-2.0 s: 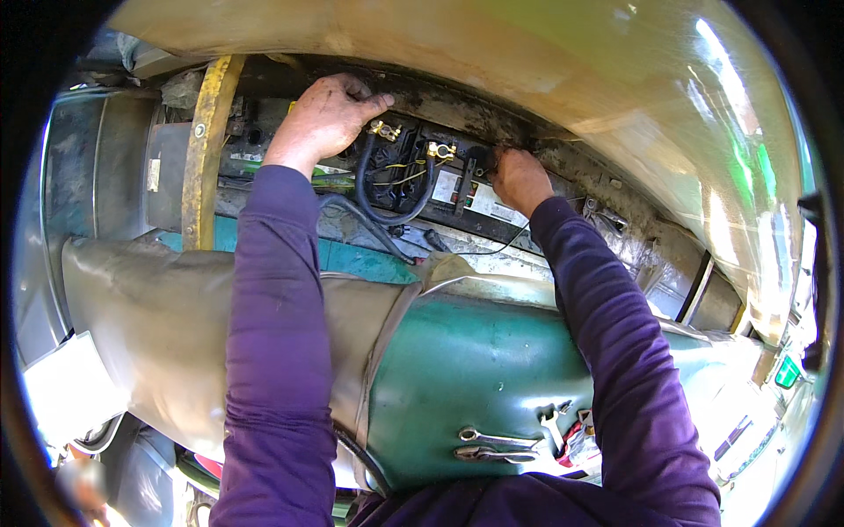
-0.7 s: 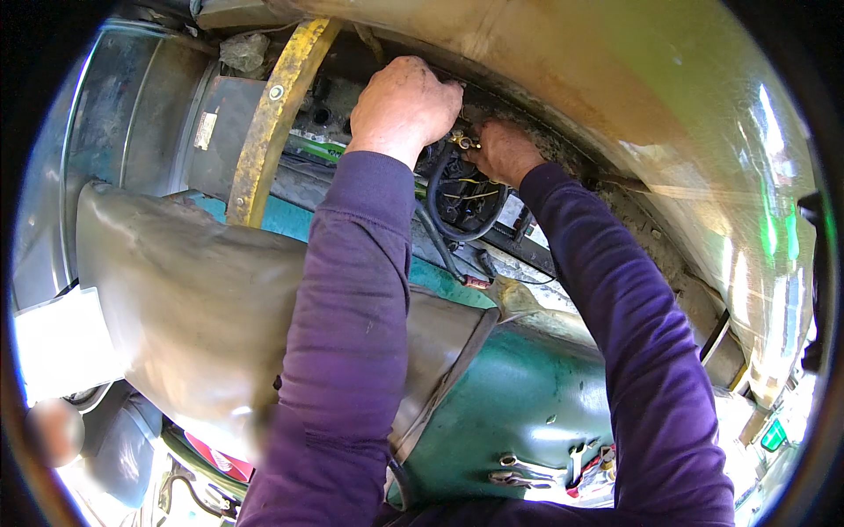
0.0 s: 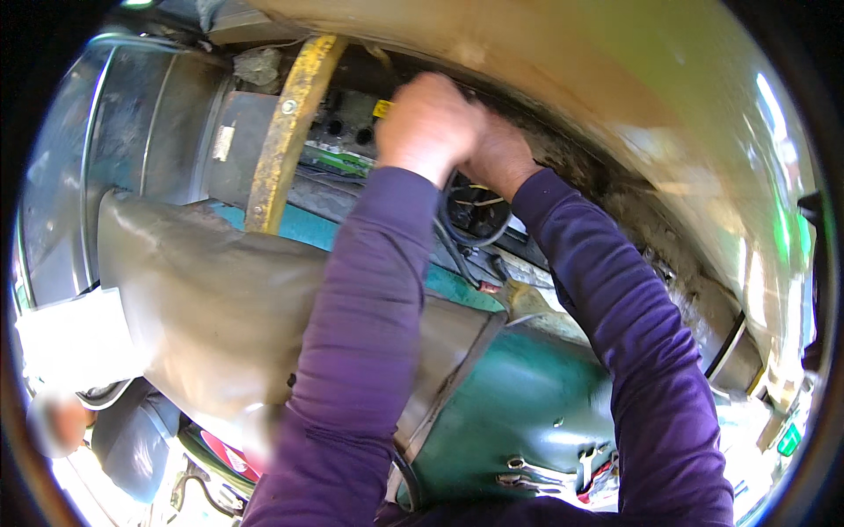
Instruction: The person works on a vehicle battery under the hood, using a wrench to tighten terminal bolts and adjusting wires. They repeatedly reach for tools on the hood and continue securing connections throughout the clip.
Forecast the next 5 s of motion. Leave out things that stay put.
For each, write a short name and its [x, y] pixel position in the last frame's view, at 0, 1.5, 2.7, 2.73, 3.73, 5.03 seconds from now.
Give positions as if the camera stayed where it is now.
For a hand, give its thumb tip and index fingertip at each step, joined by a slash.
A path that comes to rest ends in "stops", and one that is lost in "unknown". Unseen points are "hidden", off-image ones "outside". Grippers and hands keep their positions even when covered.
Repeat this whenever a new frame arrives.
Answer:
black battery vent cap: hidden hidden hidden hidden [534, 242] [370, 135]
left hand: [478, 106]/[443, 109] [532, 122]/[520, 118] [535, 121]/[522, 121] [534, 119]/[521, 119] outside [548, 133]/[531, 129]
right hand: [460, 148]/[462, 129] [344, 135]/[345, 119] [341, 134]/[346, 126] [342, 131]/[346, 123] [535, 259]/[530, 247] [389, 143]/[373, 121]

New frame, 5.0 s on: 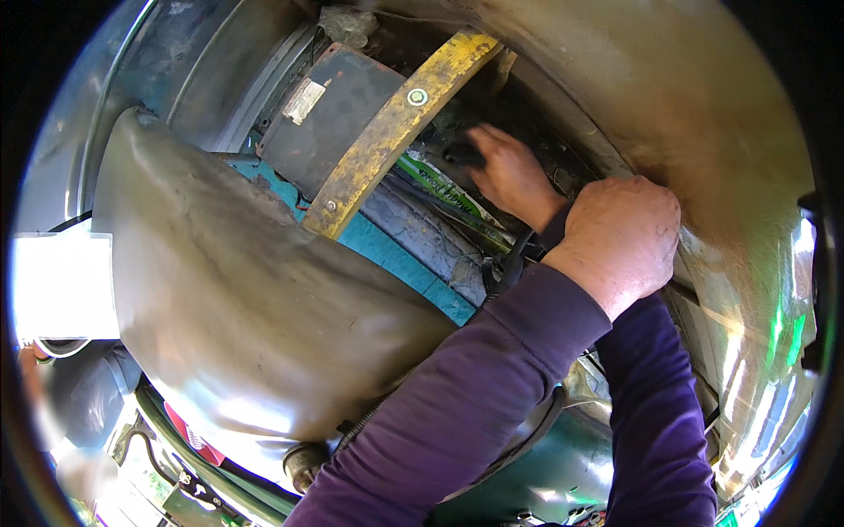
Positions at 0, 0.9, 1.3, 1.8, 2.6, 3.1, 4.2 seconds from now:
black battery vent cap: [460, 154] [432, 140] [425, 141] hidden hidden hidden [426, 133]
left hand: [657, 246]/[640, 232] [650, 233]/[644, 225] [658, 239]/[641, 222] [651, 230]/[636, 200] [650, 228]/[632, 196] [650, 218]/[629, 195] [649, 279]/[636, 269]
right hand: [476, 170]/[469, 141] [449, 159]/[446, 153] [446, 156]/[442, 152] [431, 154]/[429, 155] [409, 165]/[413, 165] [434, 182]/[441, 181] [642, 279]/[638, 261]

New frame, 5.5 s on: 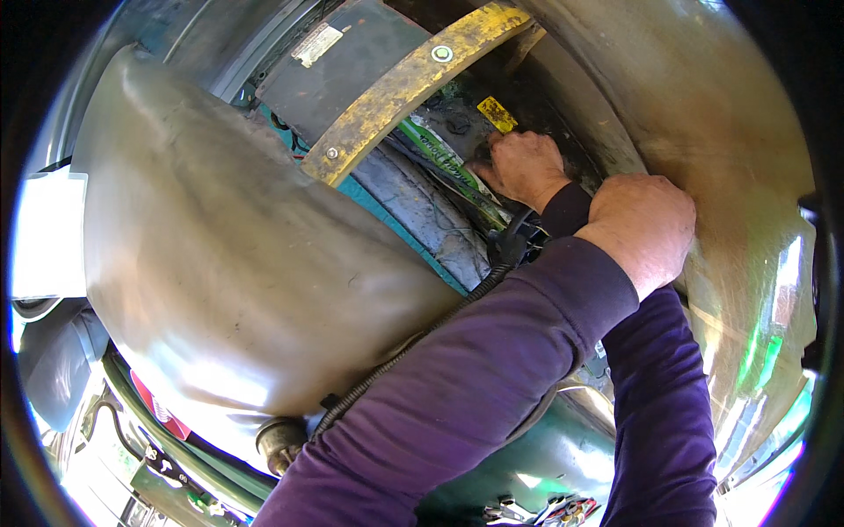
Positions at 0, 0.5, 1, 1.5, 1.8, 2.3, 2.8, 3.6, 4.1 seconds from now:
left hand: [663, 239]/[655, 230] [662, 240]/[654, 232] [661, 238]/[652, 228] [663, 237]/[657, 232] [667, 236]/[658, 229] [661, 235]/[653, 229] [664, 235]/[653, 222] [739, 117]/[708, 100] [737, 197]/[713, 182]
right hand: [504, 173]/[505, 153] [491, 170]/[497, 152] [497, 165]/[487, 153] [495, 169]/[498, 150] [492, 163]/[481, 148] [481, 160]/[483, 128] [483, 169]/[500, 153] [554, 213]/[559, 180] [595, 310]/[611, 290]

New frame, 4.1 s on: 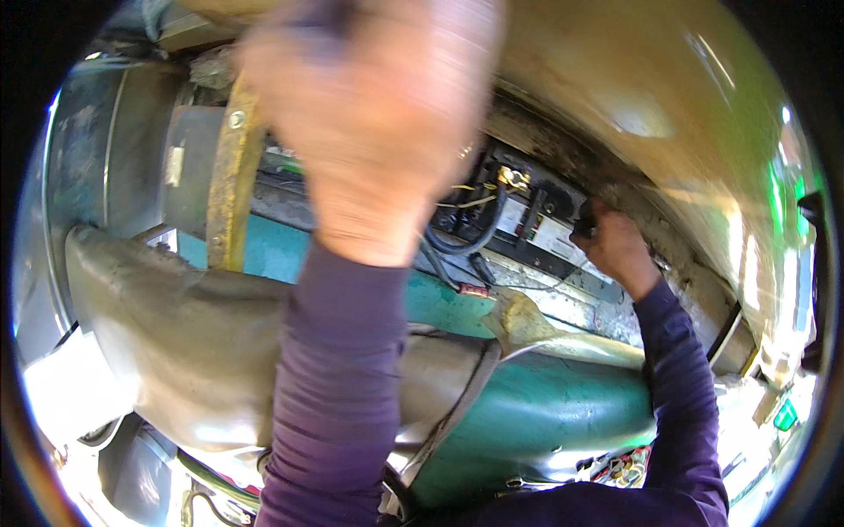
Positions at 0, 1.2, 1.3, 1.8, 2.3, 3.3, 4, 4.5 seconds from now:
black battery vent cap: [583, 224] hidden hidden [322, 193] [311, 193] [321, 200] [314, 202] [339, 192]
left hand: [499, 2]/[460, 23] [548, 153]/[540, 144] [554, 153]/[541, 143] [564, 142]/[564, 135] [566, 130]/[572, 132] [567, 125]/[569, 127] [563, 127]/[567, 128] [564, 135]/[564, 133]
right hand: [575, 238]/[586, 208] [412, 157]/[399, 146] [413, 160]/[403, 154] [432, 167]/[420, 151] [420, 172]/[416, 154] [424, 157]/[415, 149] [409, 175]/[408, 143] [417, 169]/[437, 155]

